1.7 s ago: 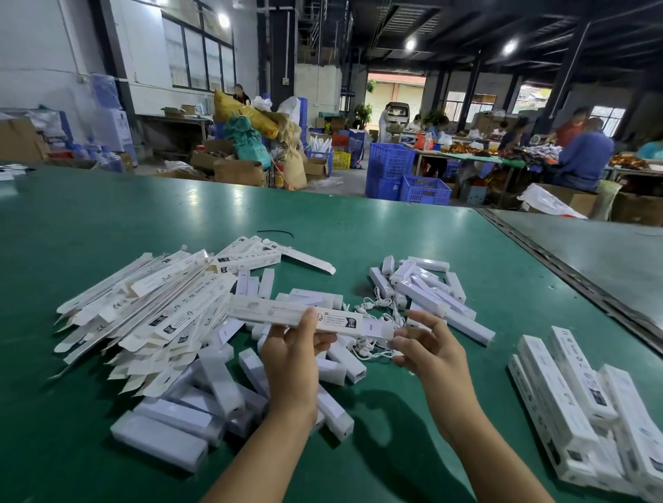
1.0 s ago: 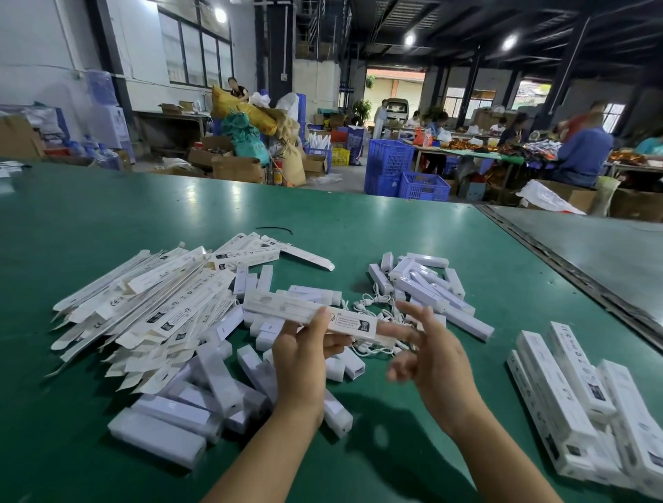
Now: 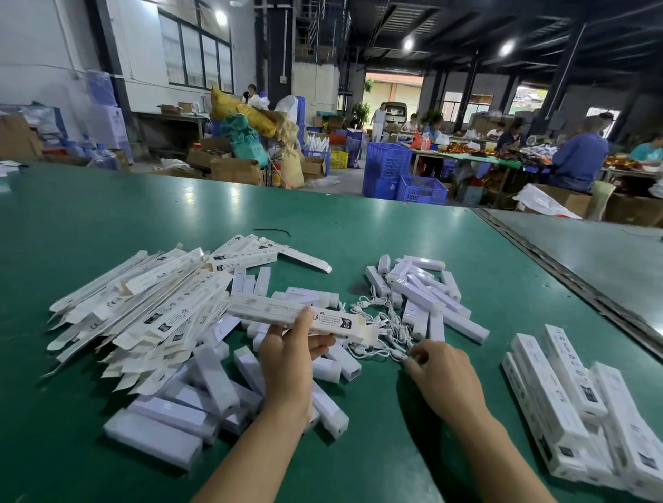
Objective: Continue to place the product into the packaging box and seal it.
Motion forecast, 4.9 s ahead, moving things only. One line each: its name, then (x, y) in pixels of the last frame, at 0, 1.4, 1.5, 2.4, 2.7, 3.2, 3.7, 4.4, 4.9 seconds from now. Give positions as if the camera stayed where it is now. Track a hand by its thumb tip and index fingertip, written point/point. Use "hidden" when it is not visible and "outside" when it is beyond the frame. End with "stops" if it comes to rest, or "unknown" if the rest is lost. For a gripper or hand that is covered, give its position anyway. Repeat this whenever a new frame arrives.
long white printed carton: (297, 315) (295, 315) (296, 315) (295, 316) (297, 316) (321, 318) (317, 317) (339, 319) (337, 315)
coiled white cable: (402, 357) (389, 391) (388, 390) (375, 387) (387, 338) (387, 342) (387, 340) (399, 346) hidden
left hand: (304, 311)/(306, 309) (301, 309)/(304, 308) (301, 309)/(304, 309) (300, 309)/(302, 309) (304, 309)/(306, 309) (336, 319)/(337, 315) (329, 315)/(332, 315) (357, 326)/(316, 298) (377, 341)/(347, 295)
right hand: (408, 354)/(409, 353) (372, 420)/(367, 364) (372, 416)/(370, 364) (364, 408)/(359, 351) (384, 357)/(389, 334) (378, 353)/(388, 345) (380, 351)/(379, 339) (377, 349)/(382, 350) (378, 340)/(369, 337)

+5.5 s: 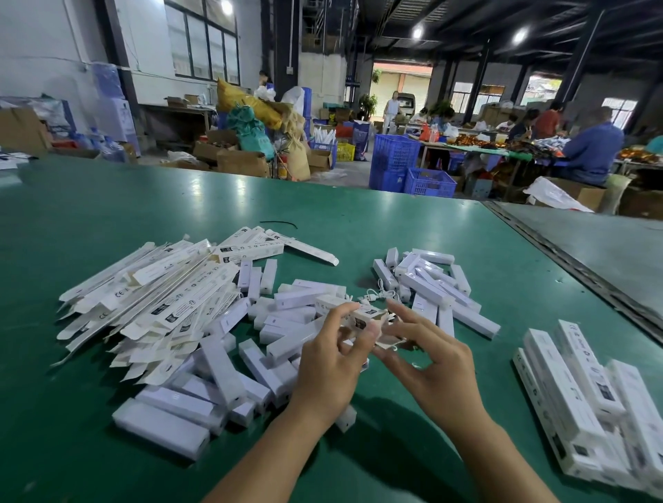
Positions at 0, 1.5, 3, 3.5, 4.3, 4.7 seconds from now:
long white printed carton: (352, 314) (353, 307) (371, 285) (509, 301) (599, 380) (599, 380)
left hand: (377, 326)/(368, 305) (366, 326)/(372, 306) (390, 339)/(378, 295) (374, 335)/(364, 303) (362, 343)/(362, 322) (332, 336)/(316, 303)
right hand: (377, 349)/(381, 332) (381, 342)/(391, 325) (383, 322)/(372, 346) (464, 316)/(462, 324) (498, 325)/(469, 323) (447, 318)/(440, 322)

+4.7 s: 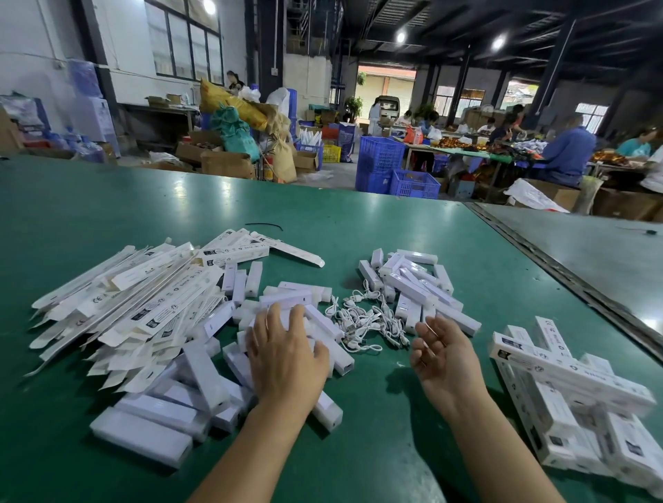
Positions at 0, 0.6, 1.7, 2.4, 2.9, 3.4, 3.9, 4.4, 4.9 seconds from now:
long white printed carton: (167, 303) (166, 306) (338, 350) (364, 377) (389, 362) (341, 308) (348, 313) (333, 294) (324, 284)
left hand: (317, 337)/(301, 305) (252, 282)/(230, 251) (377, 317)/(363, 312) (379, 353)/(388, 342) (387, 376)/(382, 325) (345, 318)/(339, 289) (372, 337)/(352, 307) (365, 345)/(357, 303) (355, 334)/(357, 311)
right hand: (430, 318)/(423, 322) (361, 356)/(365, 326) (382, 319)/(362, 319) (374, 332)/(360, 340) (399, 319)/(387, 323) (362, 355)/(358, 315) (377, 338)/(369, 323) (370, 348)/(366, 318) (376, 350)/(359, 340)

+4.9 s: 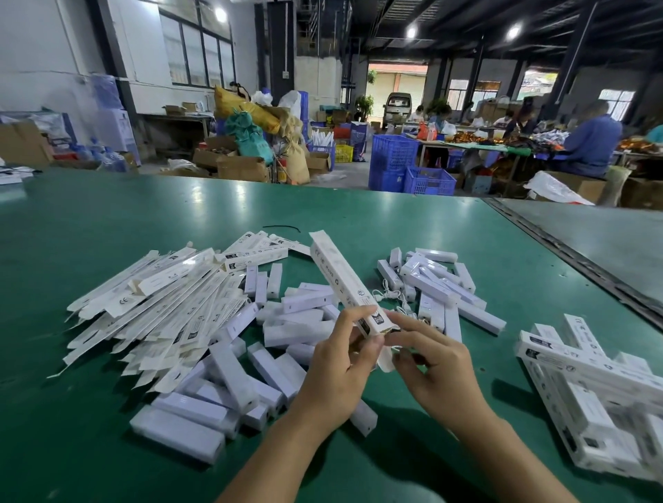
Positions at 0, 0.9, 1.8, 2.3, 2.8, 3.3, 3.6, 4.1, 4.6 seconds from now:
long white printed carton: (350, 284) (345, 298) (347, 304) (346, 285) (354, 298) (363, 295) (382, 330) (347, 315) (302, 315)
left hand: (379, 334)/(381, 310) (373, 326)/(384, 314) (392, 343)/(383, 324) (387, 330)/(386, 326) (381, 336)/(387, 339) (386, 334)/(389, 333) (358, 312)/(371, 324) (391, 332)/(385, 327) (322, 302)/(328, 317)
right hand: (400, 349)/(383, 339) (385, 347)/(388, 336) (390, 351)/(390, 347) (382, 355)/(389, 347) (381, 355)/(391, 341) (387, 340)/(387, 337) (396, 344)/(396, 312) (378, 355)/(365, 332) (440, 345)/(438, 335)

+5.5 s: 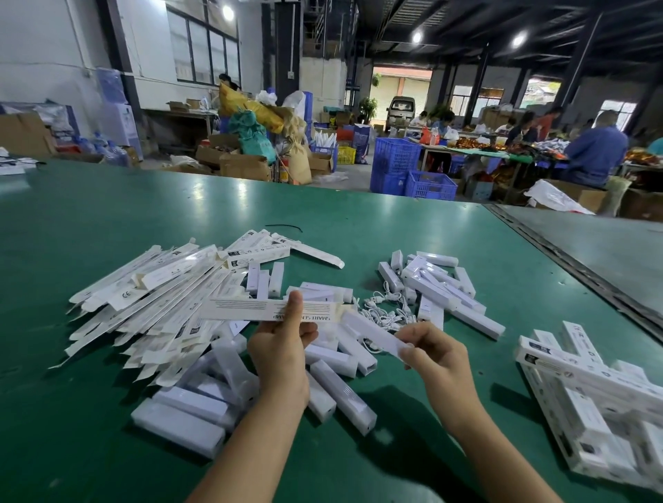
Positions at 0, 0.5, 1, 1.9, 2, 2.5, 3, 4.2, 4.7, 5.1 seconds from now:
long white printed carton: (267, 310) (285, 307) (299, 312) (320, 318) (321, 319) (293, 315) (291, 315) (293, 313) (294, 312) (307, 315)
coiled white cable: hidden hidden hidden hidden hidden (387, 353) (392, 369) (409, 330) (401, 336) (383, 339)
left hand: (295, 292)/(298, 306) (316, 298)/(314, 306) (331, 303)/(329, 310) (357, 312)/(355, 316) (356, 313)/(353, 316) (324, 300)/(324, 316) (322, 300)/(323, 314) (321, 298)/(323, 312) (324, 297)/(326, 310) (337, 303)/(340, 306)
right hand: (398, 351)/(394, 345) (407, 341)/(394, 332) (397, 338)/(396, 330) (421, 313)/(369, 303) (437, 311)/(376, 302) (387, 355)/(385, 339) (390, 375)/(387, 367) (414, 321)/(407, 334) (387, 343)/(397, 337) (388, 337)/(383, 332)

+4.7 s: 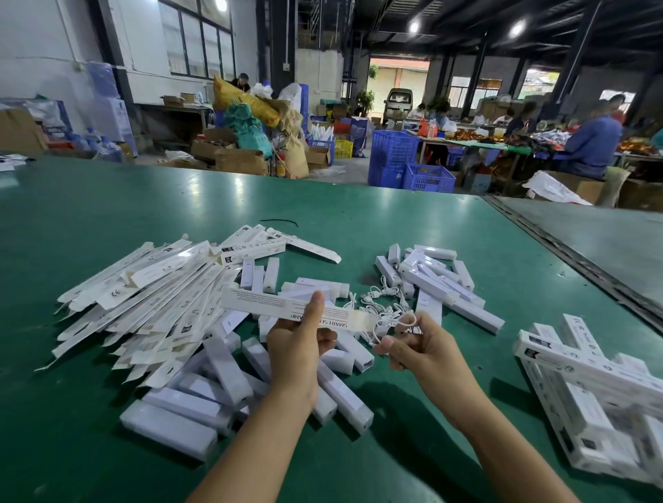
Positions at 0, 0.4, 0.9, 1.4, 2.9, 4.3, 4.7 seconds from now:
long white printed carton: (288, 309) (301, 312) (292, 315) (323, 317) (319, 315) (303, 321) (301, 320)
coiled white cable: (398, 332) (379, 335) (382, 327) (384, 329) (377, 331) (360, 351) (356, 354)
left hand: (318, 293)/(321, 306) (332, 300)/(335, 303) (333, 308)/(333, 315) (368, 312)/(357, 326) (372, 341)/(376, 308) (340, 359)/(344, 331) (332, 348)/(339, 331)
right hand: (383, 339)/(394, 333) (384, 333)/(379, 328) (395, 336)/(393, 323) (400, 335)/(399, 318) (398, 329)/(389, 331) (355, 364)/(360, 348) (354, 364)/(347, 342)

